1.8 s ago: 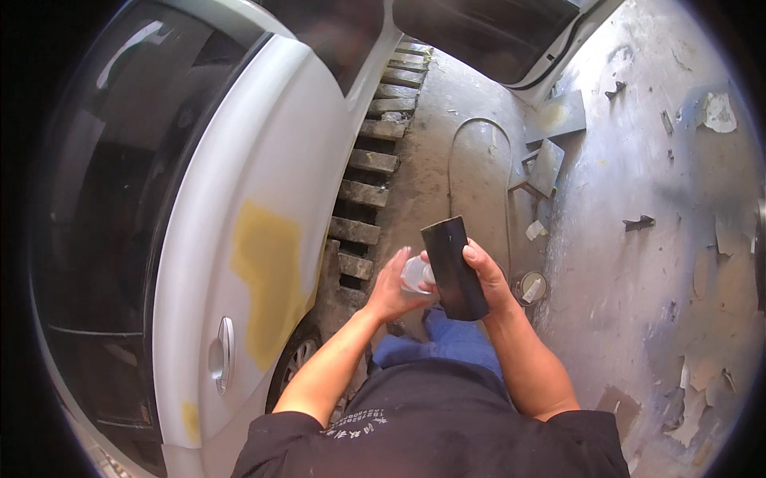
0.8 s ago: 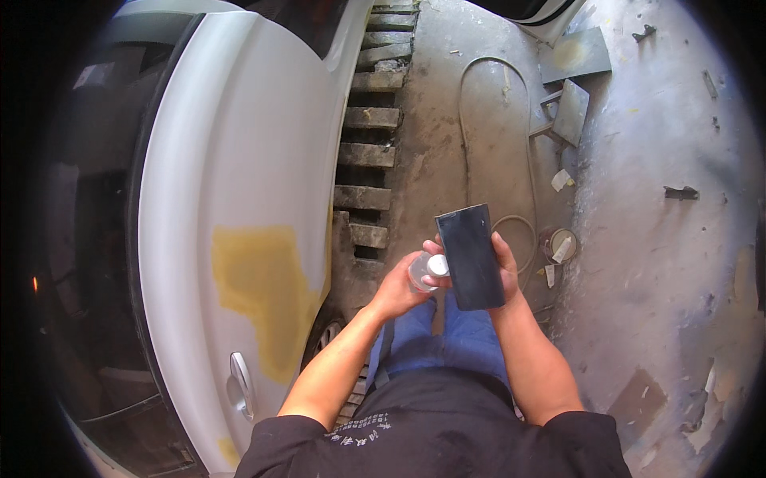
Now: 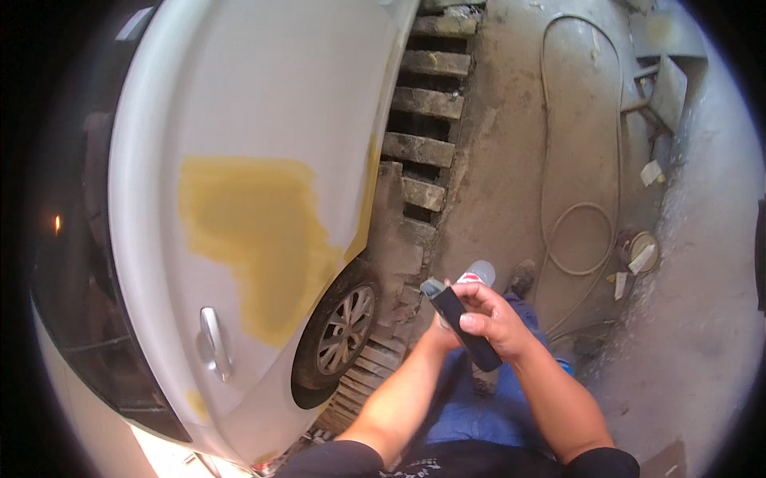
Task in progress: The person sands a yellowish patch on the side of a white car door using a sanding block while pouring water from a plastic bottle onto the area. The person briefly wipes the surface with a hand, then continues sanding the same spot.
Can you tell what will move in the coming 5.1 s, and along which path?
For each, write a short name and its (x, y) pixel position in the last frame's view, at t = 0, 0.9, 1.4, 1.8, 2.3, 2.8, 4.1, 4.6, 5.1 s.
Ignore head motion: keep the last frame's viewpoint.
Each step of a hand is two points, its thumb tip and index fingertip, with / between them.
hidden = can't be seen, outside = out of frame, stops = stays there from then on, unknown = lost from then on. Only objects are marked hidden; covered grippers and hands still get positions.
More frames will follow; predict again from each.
black sanding block with sandpaper: (460, 323) (370, 240) (370, 209) (368, 205) (364, 232) (360, 226) (364, 205) (365, 191) (371, 177)
clear plastic water bottle with red and white label: (468, 289) (302, 247) (319, 238) (330, 242) (332, 237) (329, 249) (327, 250) (335, 247) (333, 246)
left hand: (448, 280)/(487, 295) (326, 259)/(283, 216) (335, 262)/(298, 210) (350, 258)/(309, 210) (349, 255)/(324, 208) (341, 268)/(322, 219) (327, 269)/(325, 226) (339, 267)/(332, 226) (336, 262)/(330, 224)
right hand: (461, 320)/(447, 295) (365, 241)/(377, 227) (366, 208)/(379, 194) (364, 202)/(378, 189) (358, 234)/(373, 219) (355, 226)/(370, 211) (359, 203)/(372, 189) (363, 188)/(374, 174) (371, 173)/(381, 165)

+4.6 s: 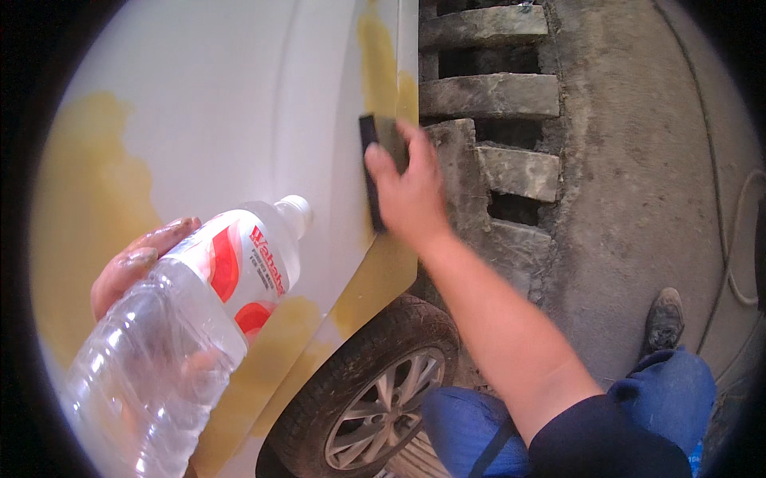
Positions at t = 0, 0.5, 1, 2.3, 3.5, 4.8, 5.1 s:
black sanding block with sandpaper: (382, 163) (399, 134) (393, 176) (391, 244) (403, 95) (386, 72) (384, 84)
clear plastic water bottle with red and white label: (191, 325) (185, 322) (184, 329) (215, 321) (195, 293) (191, 280) (183, 314)
left hand: (237, 383)/(155, 257) (229, 366)/(139, 248) (234, 371)/(147, 259) (262, 350)/(204, 251) (102, 296)/(165, 214) (130, 389)/(131, 239) (109, 368)/(108, 274)
right hand: (371, 152)/(400, 125) (391, 122)/(418, 110) (383, 169)/(411, 148) (377, 249)/(412, 212) (392, 98)/(416, 83) (376, 77)/(401, 69) (378, 69)/(404, 61)

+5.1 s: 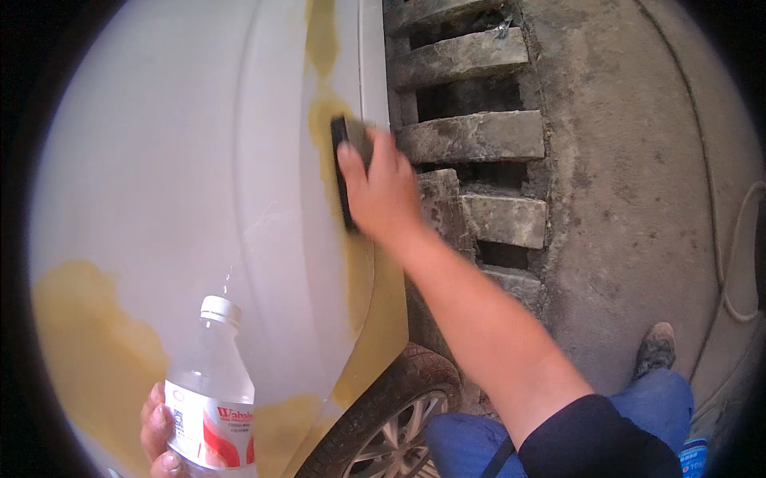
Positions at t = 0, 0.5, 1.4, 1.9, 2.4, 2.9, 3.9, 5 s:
black sanding block with sandpaper: (352, 164) (349, 148) (349, 194) (347, 250) (336, 265) (346, 236) (367, 190) (358, 320)
clear plastic water bottle with red and white label: (209, 418) (211, 421) (224, 416) (226, 414) (229, 414) (231, 415) (234, 411) (236, 435)
left hand: (160, 464)/(141, 399) (154, 453)/(137, 402) (221, 457)/(180, 456) (196, 455)/(163, 434) (214, 454)/(173, 449) (216, 458)/(182, 452) (213, 456)/(196, 444) (250, 443)/(195, 421)
right hand: (343, 152)/(371, 130) (341, 142)/(370, 124) (341, 191)/(368, 161) (340, 252)/(367, 213) (328, 271)/(354, 227) (337, 243)/(362, 205) (359, 192)/(384, 157) (347, 335)/(375, 289)

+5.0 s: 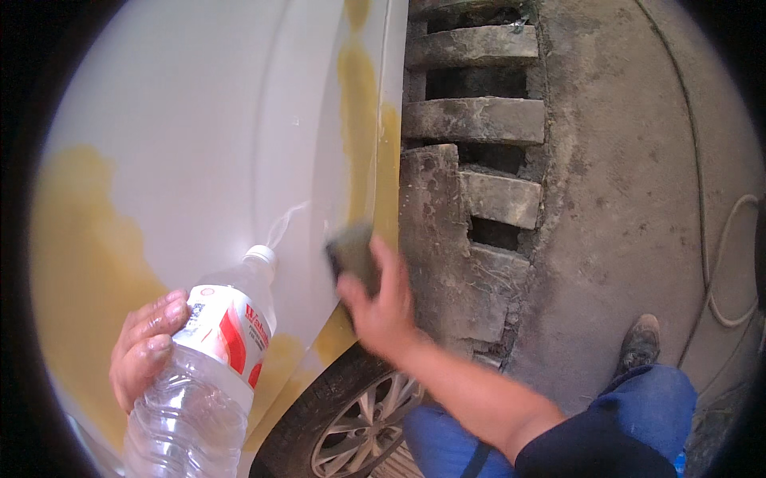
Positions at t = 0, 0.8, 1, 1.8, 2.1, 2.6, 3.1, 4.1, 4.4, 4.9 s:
black sanding block with sandpaper: (354, 268) (371, 242) (393, 242) (352, 297) (438, 118) (466, 205) (465, 146) (344, 158) (332, 139) (344, 125)
clear plastic water bottle with red and white label: (207, 364) (208, 357) (230, 323) (214, 354) (213, 357) (211, 361) (170, 373) (110, 209) (111, 204) (124, 163)
left hand: (222, 380)/(164, 337) (218, 367)/(163, 328) (247, 344)/(191, 294) (238, 374)/(174, 329) (208, 369)/(166, 339) (203, 354)/(166, 338) (197, 365)/(130, 297) (83, 144)/(105, 145) (78, 135)/(108, 144) (84, 113)/(122, 114)
right hand: (340, 281)/(376, 238) (358, 240)/(393, 212) (381, 241)/(417, 214) (338, 318)/(370, 274) (428, 108)/(453, 103) (486, 168)/(454, 167) (477, 110)/(445, 118) (329, 186)/(364, 129) (316, 163)/(354, 112) (329, 146)/(369, 96)

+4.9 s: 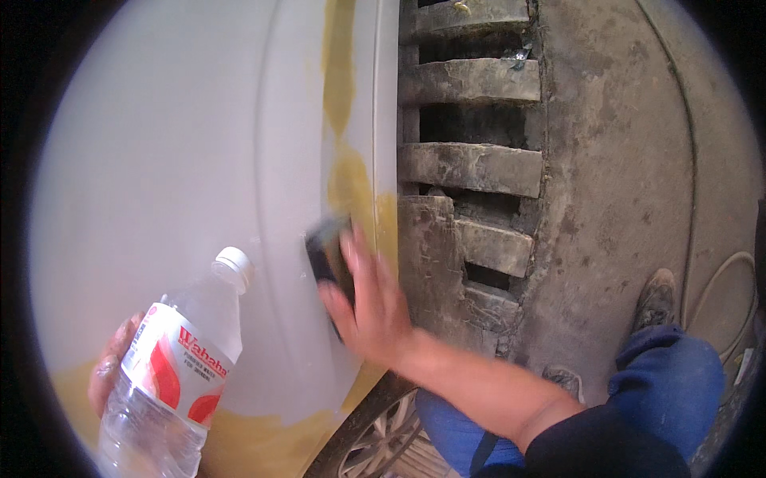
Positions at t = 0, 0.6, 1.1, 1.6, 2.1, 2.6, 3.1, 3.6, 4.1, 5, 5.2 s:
black sanding block with sandpaper: (334, 269) (326, 247) (320, 280) (322, 203) (365, 181) (349, 239) (345, 304) (348, 308) (355, 268) (358, 190) (359, 271)
clear plastic water bottle with red and white label: (171, 370) (175, 373) (172, 379) (168, 401) (191, 376) (186, 391) (188, 394) (191, 396) (194, 389) stops
left hand: (105, 346)/(134, 319) (109, 317)/(133, 312) (107, 320)/(129, 320) (98, 354)/(118, 348) (144, 353)/(144, 321) (157, 368)/(138, 332) (210, 406)/(151, 336) (219, 400)/(157, 351) (161, 372)/(149, 340) (133, 359)/(150, 341) (135, 355)/(157, 337)
right hand: (325, 288)/(352, 234) (320, 274)/(347, 217) (313, 303)/(337, 244) (310, 205)/(337, 160) (354, 180)/(380, 146) (343, 242)/(364, 200) (339, 318)/(357, 273) (342, 316)/(360, 271) (345, 275)/(366, 234) (345, 190)/(372, 157) (349, 267)/(371, 231)

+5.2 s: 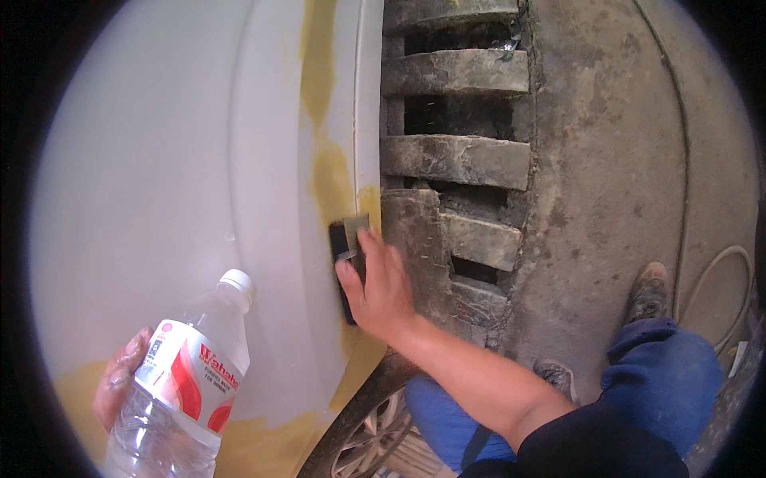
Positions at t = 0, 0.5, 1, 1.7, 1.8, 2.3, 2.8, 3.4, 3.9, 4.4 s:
black sanding block with sandpaper: (349, 263) (347, 196) (340, 177) (348, 144) (337, 208) (346, 227) (331, 140) (342, 232) (340, 208) (351, 140)
left hand: (119, 354)/(141, 334) (145, 398)/(132, 347) (99, 369)/(121, 333) (125, 398)/(120, 352) (118, 385)/(132, 345) (104, 398)/(107, 341) (101, 396)/(101, 342) (103, 395)/(105, 338) (105, 395)/(106, 343) (116, 404)/(117, 338)
right hand: (340, 259)/(363, 222) (338, 194)/(365, 157) (329, 176)/(357, 140) (338, 139)/(366, 115) (328, 212)/(357, 169) (338, 229)/(363, 188) (321, 134)/(350, 104) (332, 239)/(356, 193) (331, 212)/(359, 170) (337, 149)/(365, 119)

